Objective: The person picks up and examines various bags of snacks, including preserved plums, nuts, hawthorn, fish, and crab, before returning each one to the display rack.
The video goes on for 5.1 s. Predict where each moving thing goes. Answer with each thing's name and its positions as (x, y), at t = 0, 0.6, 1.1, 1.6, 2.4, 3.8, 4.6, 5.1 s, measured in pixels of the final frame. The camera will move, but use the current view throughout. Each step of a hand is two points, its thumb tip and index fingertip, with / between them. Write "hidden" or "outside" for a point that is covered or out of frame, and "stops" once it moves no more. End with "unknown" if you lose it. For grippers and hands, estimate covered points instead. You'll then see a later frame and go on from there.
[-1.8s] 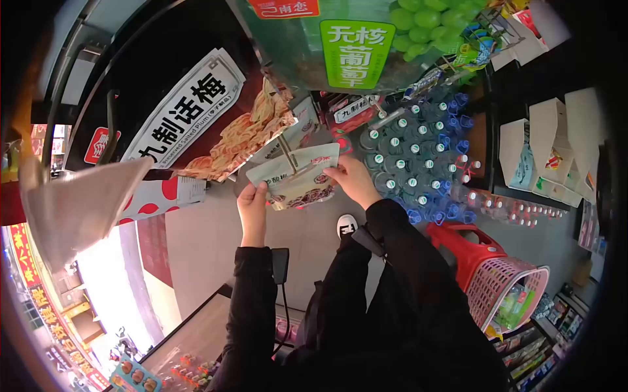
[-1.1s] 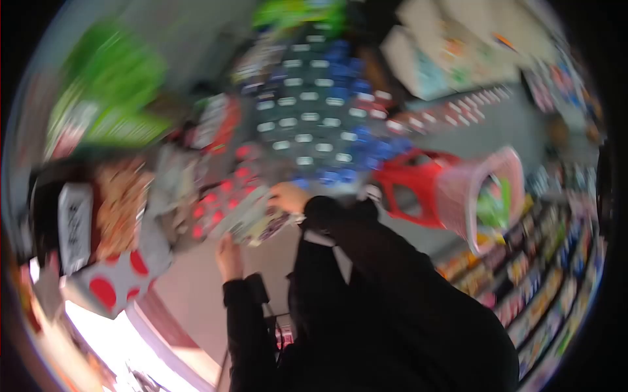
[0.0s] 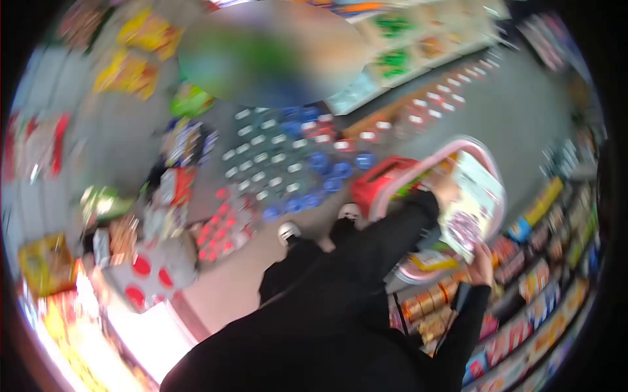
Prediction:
white sour plum snack bag: (469, 206) (458, 192) stops
black and red preserved bayberry bag: (175, 188) (175, 188) (175, 188) (170, 186) (180, 197) (421, 229) (424, 207) (424, 207)
left hand: (456, 194)/(454, 185) (380, 210)/(387, 187) (195, 219)/(193, 215) (168, 201)/(166, 203) (175, 213)/(178, 214) (411, 205)/(411, 200) (201, 193)/(199, 185) (177, 164)/(175, 161)
right hand: (477, 243)/(474, 238) (471, 214)/(482, 200) (211, 179)/(206, 167) (173, 181)/(172, 163) (182, 184)/(182, 184) (430, 260)/(432, 260) (218, 171)/(216, 158) (185, 134)/(189, 123)

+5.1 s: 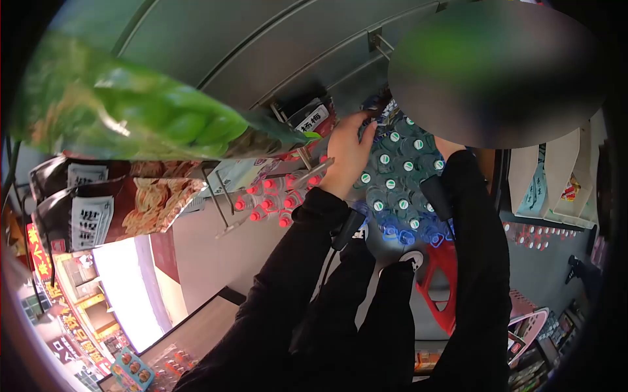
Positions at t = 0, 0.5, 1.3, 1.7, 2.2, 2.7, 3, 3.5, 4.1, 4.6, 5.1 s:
navy and yellow dark plum bag: (380, 105) (402, 108) (415, 229) (508, 362) (507, 344) (527, 350) hidden hidden hidden hidden hidden
round green plum snack bag: (443, 52) (443, 52) (443, 52) (443, 52) (443, 52) (443, 52) (443, 52) (443, 52) (444, 61) (461, 80) (474, 87)
left hand: (373, 127)/(364, 114) (374, 121)/(369, 123) (394, 231)/(390, 231) (527, 360)/(529, 354) (527, 332)/(528, 330) (542, 340)/(546, 331) (502, 261)/(501, 244) (438, 93)/(424, 75) (428, 69)/(405, 47) (438, 77)/(426, 65) (451, 91)/(450, 88)
right hand: (418, 94)/(425, 79) (432, 101)/(430, 93) (456, 244)/(455, 237) (515, 382)/(516, 380) (511, 369)/(509, 363) (534, 357)/(542, 348) (557, 278)/(562, 266) (477, 105)/(482, 88) (472, 72)/(471, 68) (490, 79)/(483, 72) (497, 84)/(491, 74)

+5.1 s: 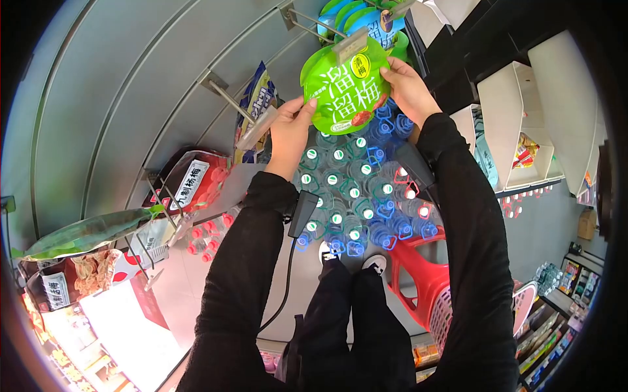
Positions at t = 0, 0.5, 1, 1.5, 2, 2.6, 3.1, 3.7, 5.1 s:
round green plum snack bag: (345, 85) (367, 186) (496, 345) (483, 350) (489, 341) stops
round blue and green plum snack bag: (378, 27) (378, 27) (378, 27) (378, 27) (378, 27) (378, 27) (372, 34) (375, 35) (385, 146)
left hand: (314, 101)/(317, 96) (332, 197)/(335, 197) (495, 336)/(494, 331) (480, 335)/(480, 333) (421, 314)/(427, 300) (357, 138)/(356, 126) (366, 71)/(341, 57) (370, 57)/(355, 49) (371, 160)/(373, 151)
right hand: (382, 68)/(373, 60) (404, 185)/(400, 176) (493, 359)/(496, 352) (477, 374)/(488, 366) (498, 333)/(516, 316) (427, 127)/(434, 108) (404, 35)/(410, 25) (400, 24)/(403, 16) (414, 145)/(411, 146)

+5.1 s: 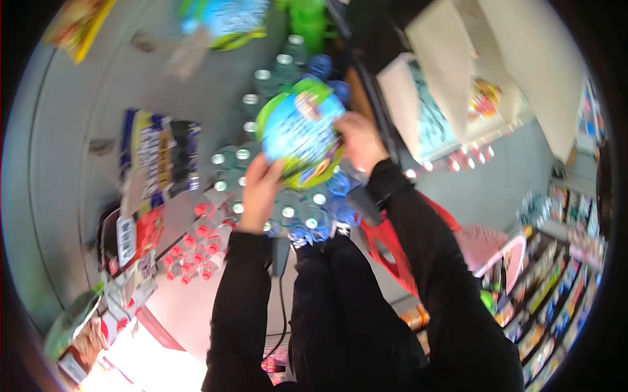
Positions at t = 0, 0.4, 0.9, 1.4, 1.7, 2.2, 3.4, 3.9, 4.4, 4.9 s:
round green plum snack bag: (489, 302) (489, 302) (489, 302) (489, 302) (489, 302) (476, 317) outside outside (317, 341) (336, 222)
round blue and green plum snack bag: (301, 134) (314, 290) (489, 312) (506, 274) (505, 269) (505, 269) hidden hidden hidden hidden
left hand: (279, 162)/(281, 150) (286, 319)/(286, 301) (493, 329)/(494, 319) (520, 271)/(515, 267) (514, 294)/(515, 284) (465, 313)/(479, 297) outside outside (253, 370)/(258, 348) (297, 228)/(300, 208)
right hand: (335, 124)/(333, 125) (369, 293)/(366, 284) (502, 335)/(502, 327) (512, 295)/(509, 290) (512, 319)/(515, 313) (483, 324)/(482, 322) outside outside (398, 343)/(390, 337) (399, 232)/(387, 226)

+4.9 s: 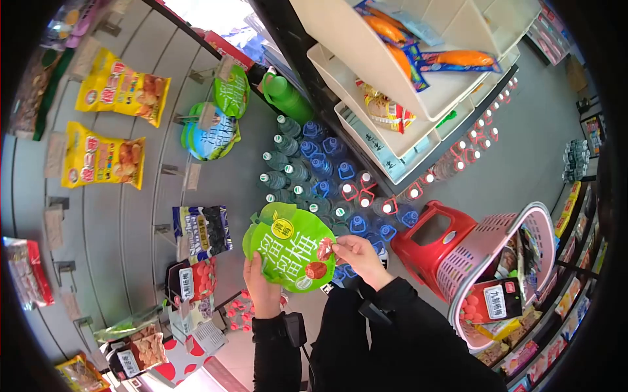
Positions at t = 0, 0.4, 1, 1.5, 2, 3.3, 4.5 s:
round green plum snack bag: (290, 248) (299, 231) (268, 222) (274, 232) (269, 201) (220, 211) (200, 191)
left hand: (257, 253)/(260, 242) (271, 237)/(273, 228) (241, 228)/(245, 221) (249, 238)/(253, 232) (242, 196)/(248, 193) (219, 204)/(223, 199) (190, 190)/(194, 184)
right hand: (336, 246)/(331, 245) (337, 233)/(335, 233) (308, 220)/(307, 221) (309, 226)/(308, 228) (309, 196)/(308, 196) (221, 189)/(224, 183) (212, 161)/(211, 158)

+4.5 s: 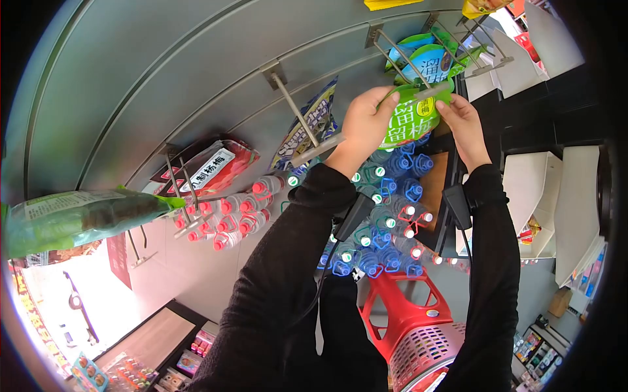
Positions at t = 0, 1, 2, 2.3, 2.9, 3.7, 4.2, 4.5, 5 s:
black and red preserved bayberry bag: (432, 380) (432, 380) (432, 380) (432, 380) (439, 379) outside outside (271, 368) (247, 302)
round green plum snack bag: (410, 116) (388, 84) (377, 84) stops
left hand: (396, 96)/(398, 93) (380, 82)/(369, 71) (361, 375)/(372, 362) outside/(380, 391) outside outside outside outside (186, 327)/(189, 317)
right hand: (438, 104)/(435, 97) (414, 164)/(424, 143) outside outside outside outside unknown

